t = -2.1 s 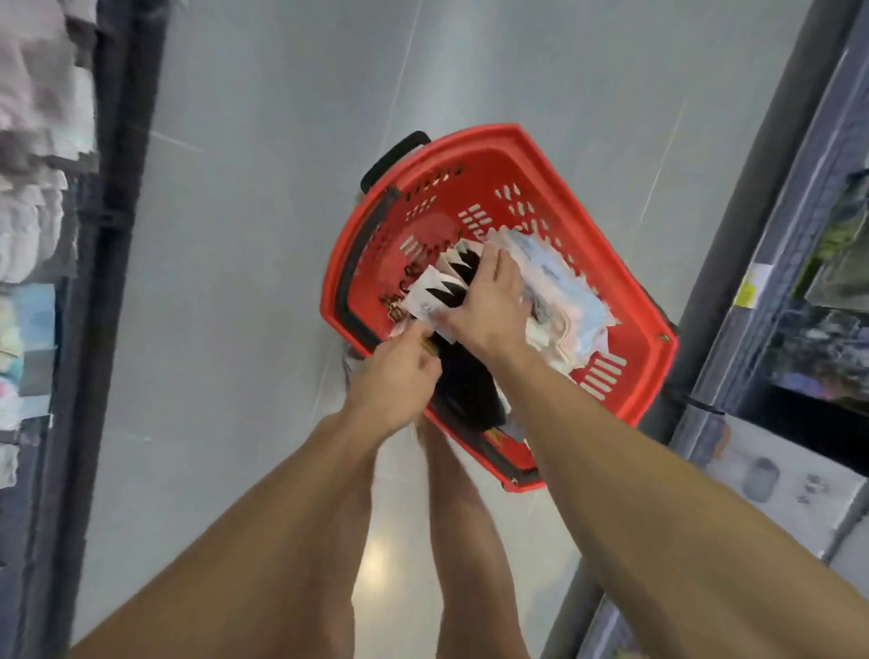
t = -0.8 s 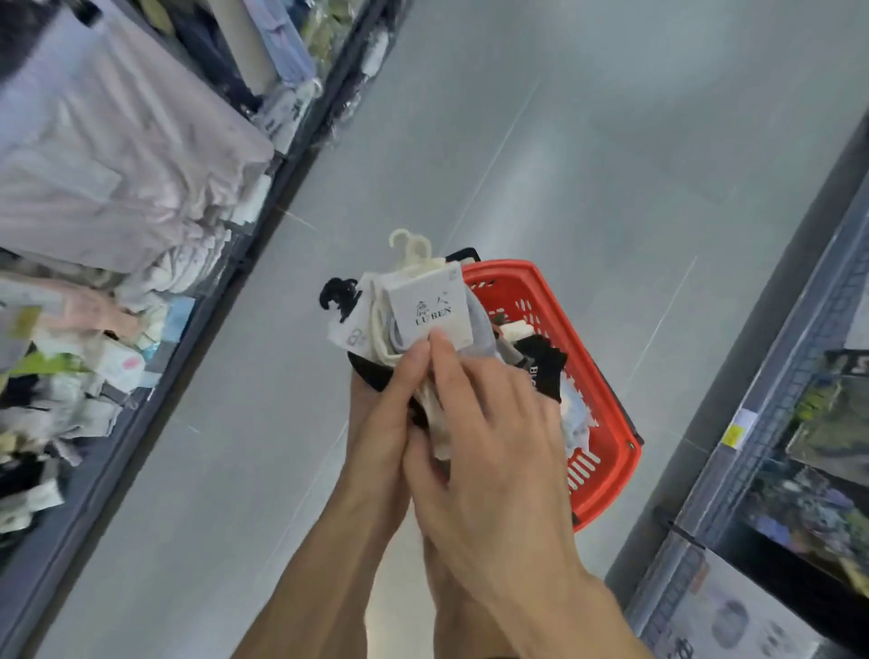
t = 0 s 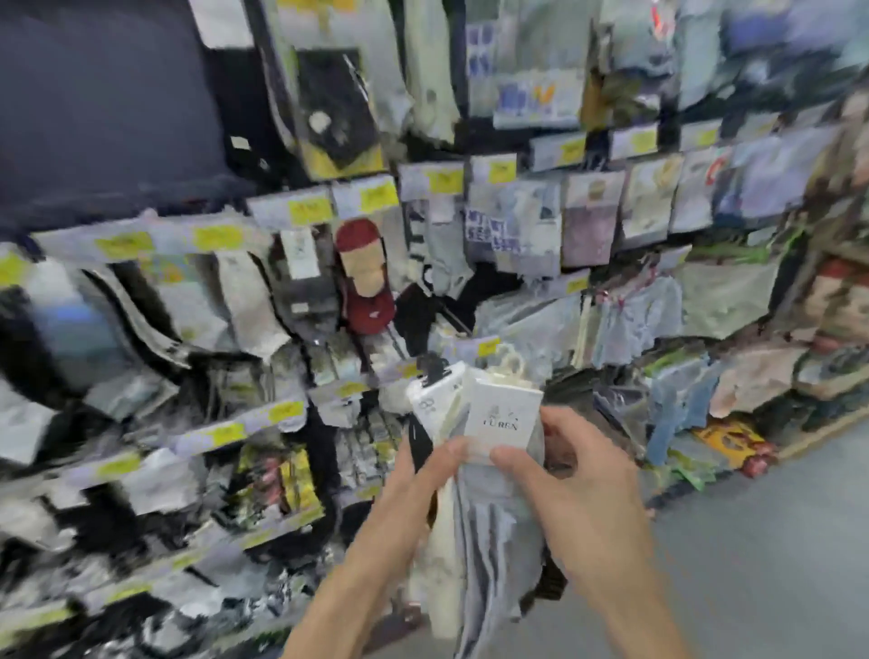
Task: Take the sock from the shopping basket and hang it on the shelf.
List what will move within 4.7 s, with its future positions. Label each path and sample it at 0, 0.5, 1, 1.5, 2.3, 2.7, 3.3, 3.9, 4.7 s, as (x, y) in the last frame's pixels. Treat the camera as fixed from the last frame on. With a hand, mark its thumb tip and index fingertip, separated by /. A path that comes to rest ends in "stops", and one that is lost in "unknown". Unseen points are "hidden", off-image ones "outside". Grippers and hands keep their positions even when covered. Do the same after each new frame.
grey and cream socks: (492, 516) outside outside hidden outside outside outside outside outside
black socks with grey stripes: (422, 435) outside hidden hidden outside outside outside outside outside
left hand: (464, 448)/(447, 404) outside unknown
right hand: (492, 454)/(505, 419) outside unknown

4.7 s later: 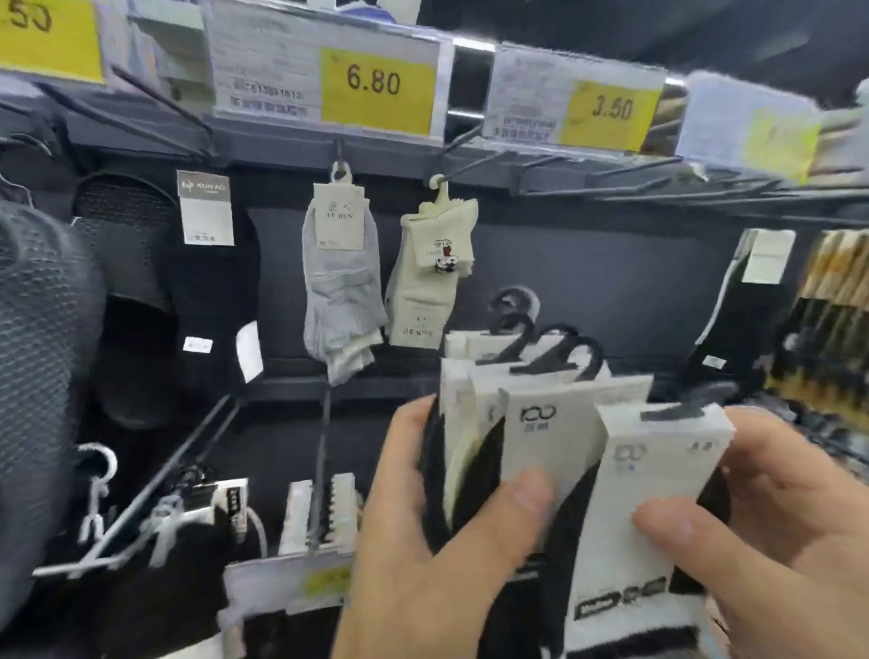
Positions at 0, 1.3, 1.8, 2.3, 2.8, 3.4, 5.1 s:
black socks with grey stripes: (638, 584) outside outside outside outside outside hidden
left hand: (589, 566)/(548, 432) outside outside unknown

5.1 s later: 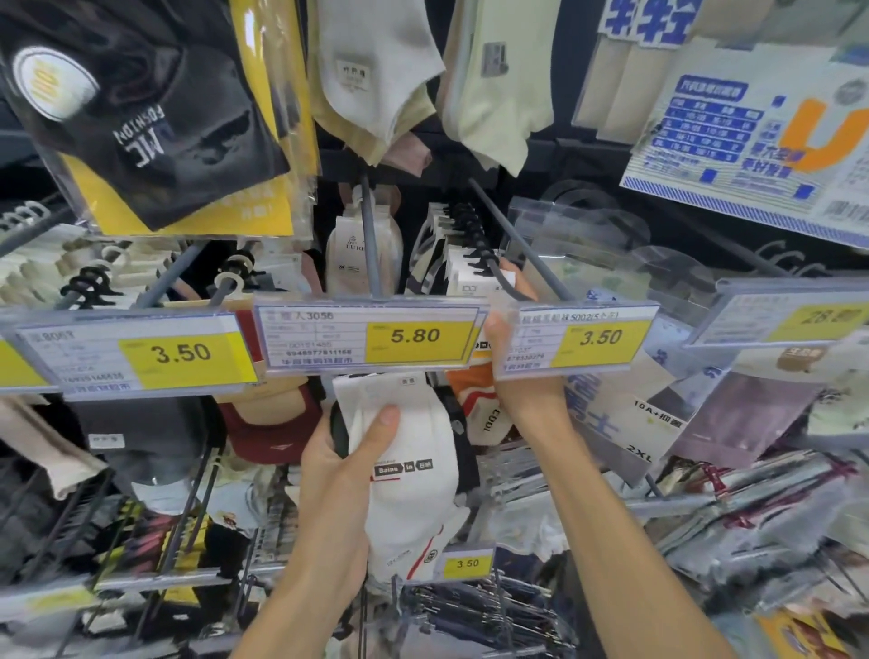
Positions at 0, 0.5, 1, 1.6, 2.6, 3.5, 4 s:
white socks with red stripes: (407, 476) (436, 493) (466, 493) (519, 431) (482, 361) (480, 335) (485, 344)
black socks with white label: (346, 428) (388, 433) (406, 454) (430, 475) (451, 479) (452, 470) (444, 468)
left hand: (393, 418)/(391, 390) (423, 421)/(422, 402) (439, 429)/(432, 396) (436, 444)/(431, 404) (458, 451)/(458, 413) (465, 434)/(465, 396) (454, 454)/(449, 407)

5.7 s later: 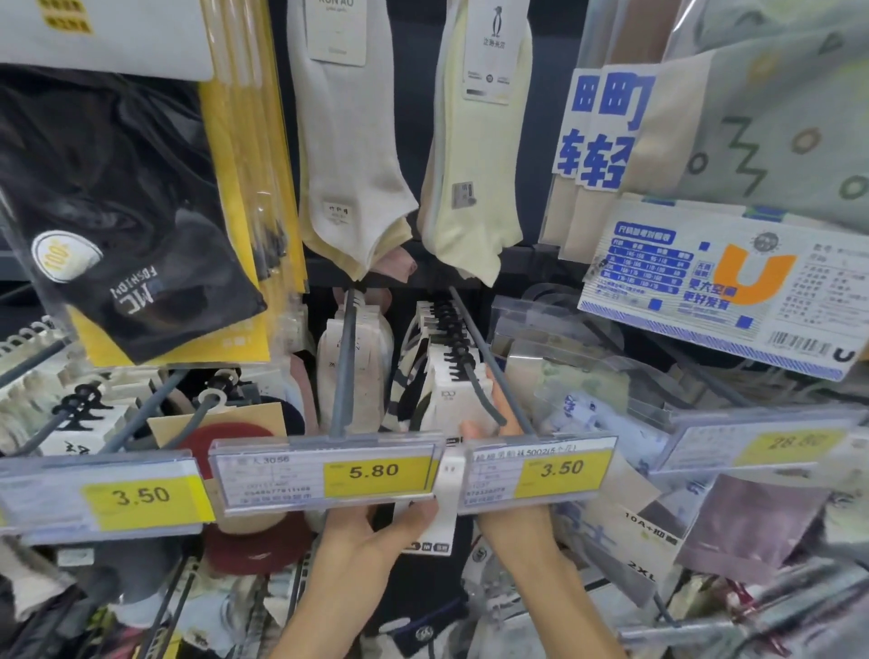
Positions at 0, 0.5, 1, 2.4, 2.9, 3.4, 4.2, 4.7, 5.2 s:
black socks with white label: (424, 557) (471, 535) (454, 509) hidden hidden hidden hidden hidden hidden
left hand: (440, 507)/(424, 445) (473, 486)/(461, 444) (407, 613)/(414, 577) outside outside outside unknown

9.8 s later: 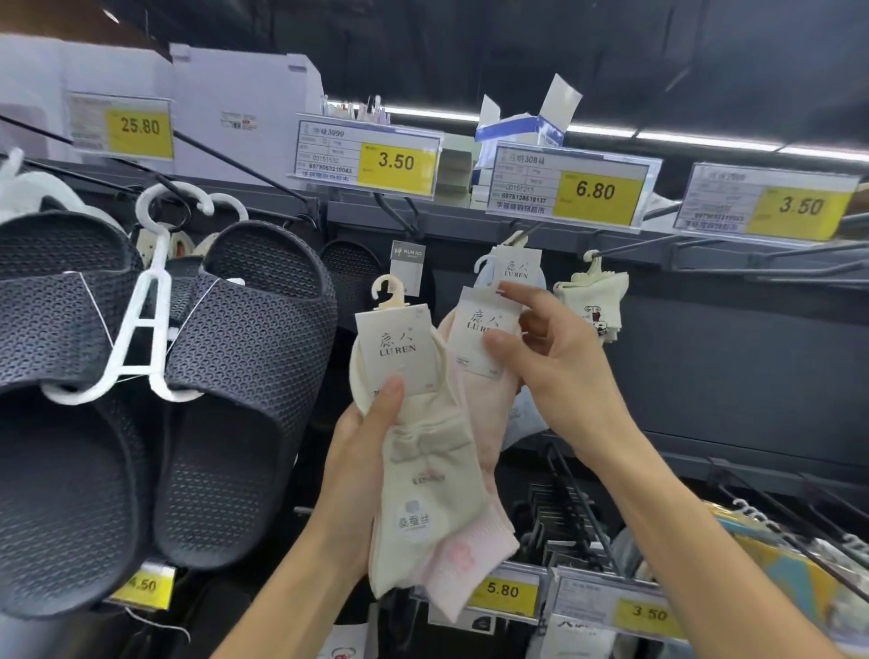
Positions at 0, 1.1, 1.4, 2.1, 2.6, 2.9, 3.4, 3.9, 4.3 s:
cream and peach socks: (434, 448) (493, 428) (528, 370) (517, 348) (516, 292) (516, 292) hidden hidden hidden
pink patterned socks: (459, 557) (419, 420) (444, 465) (454, 483) (484, 463) (534, 355) (549, 377) hidden hidden
left hand: (407, 383)/(426, 372) (441, 350)/(452, 334) (452, 369)/(465, 350) (470, 387)/(477, 369) (476, 395)/(492, 389) (497, 498)/(489, 480) (582, 541)/(591, 539) unknown
right hand: (484, 330)/(493, 285) (537, 329)/(520, 314) (549, 292)/(538, 278) (519, 300)/(537, 251) (512, 343)/(501, 301) (561, 272)/(556, 236) (619, 392)/(617, 344) unknown

